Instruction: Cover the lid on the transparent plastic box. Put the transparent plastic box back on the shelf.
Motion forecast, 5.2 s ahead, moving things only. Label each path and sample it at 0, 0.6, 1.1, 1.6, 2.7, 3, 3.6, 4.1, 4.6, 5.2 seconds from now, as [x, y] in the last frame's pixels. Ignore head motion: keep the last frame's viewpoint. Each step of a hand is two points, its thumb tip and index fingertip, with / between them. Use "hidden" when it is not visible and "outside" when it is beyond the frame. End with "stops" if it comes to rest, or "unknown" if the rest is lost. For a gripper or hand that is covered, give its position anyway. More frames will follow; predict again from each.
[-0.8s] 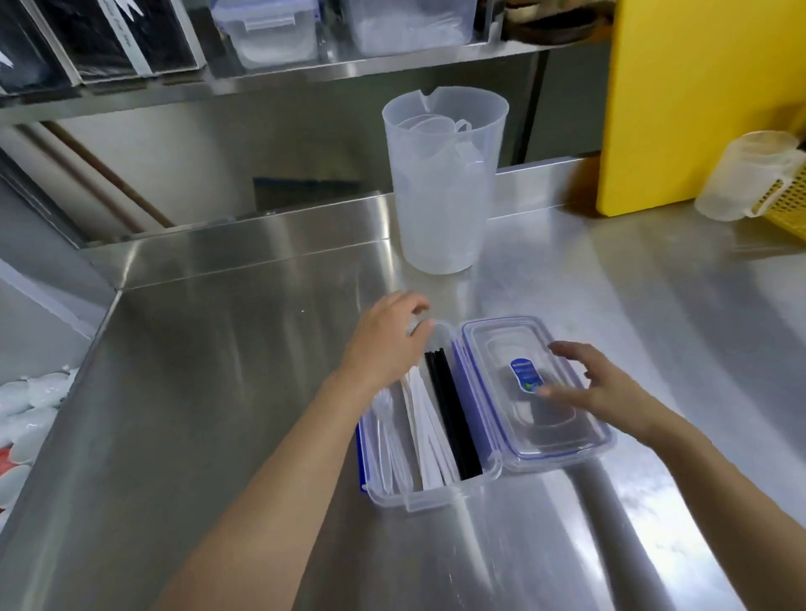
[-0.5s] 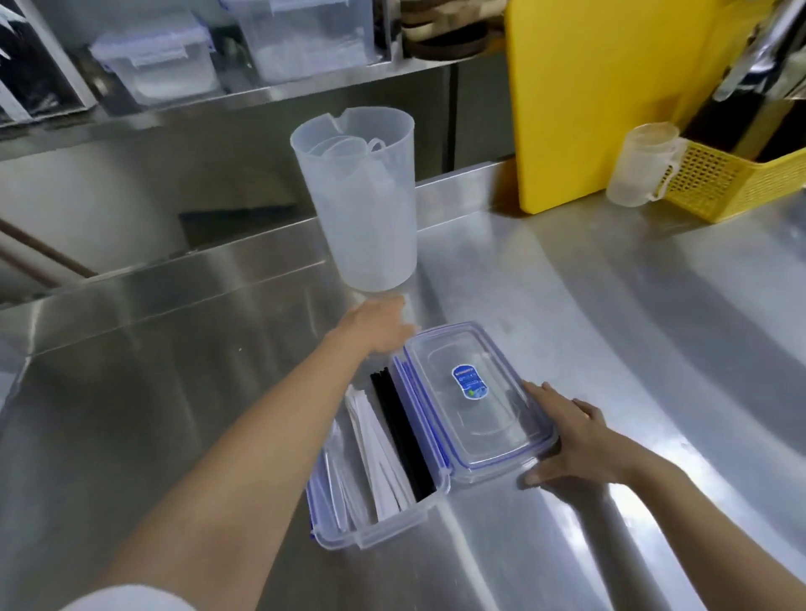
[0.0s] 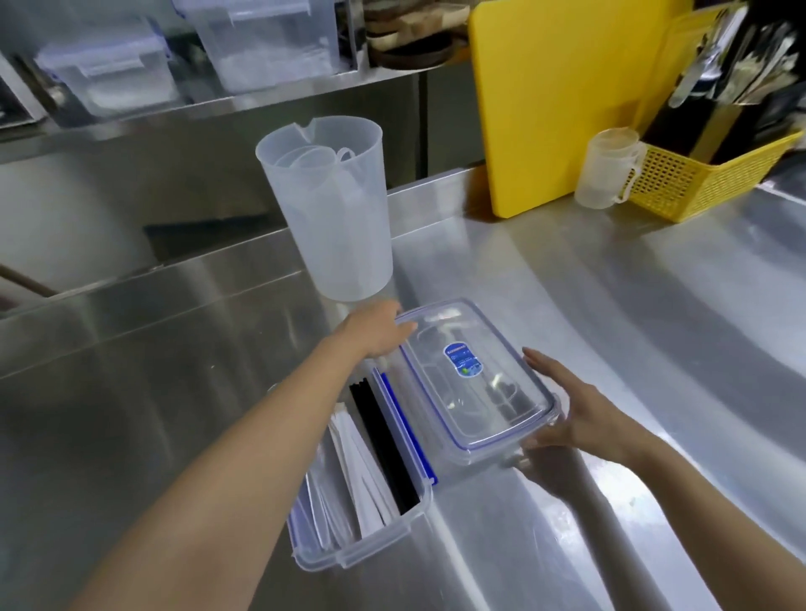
transparent lid with blue trim and label: [472, 375] [353, 428] [347, 441] [354, 442] [345, 448] [344, 449] [336, 450] [146, 209] outside outside
transparent plastic box of straws and cutlery: [356, 466] [356, 466] [356, 466] [356, 466] [351, 463] [350, 464] [342, 471] [188, 270] outside [84, 11]
left hand: [412, 322]/[397, 331] [294, 354]/[290, 336] [287, 383]/[279, 368] [293, 383]/[264, 375] [301, 461]/[298, 461] [290, 466]/[291, 456] [315, 506]/[313, 488] [94, 285]/[141, 265] outside outside
right hand: [516, 442]/[521, 345] [385, 537]/[386, 411] [391, 536]/[381, 424] [405, 529]/[391, 447] [394, 432]/[384, 413] [395, 430]/[386, 420] [384, 545]/[373, 434] [247, 320]/[255, 195] outside outside

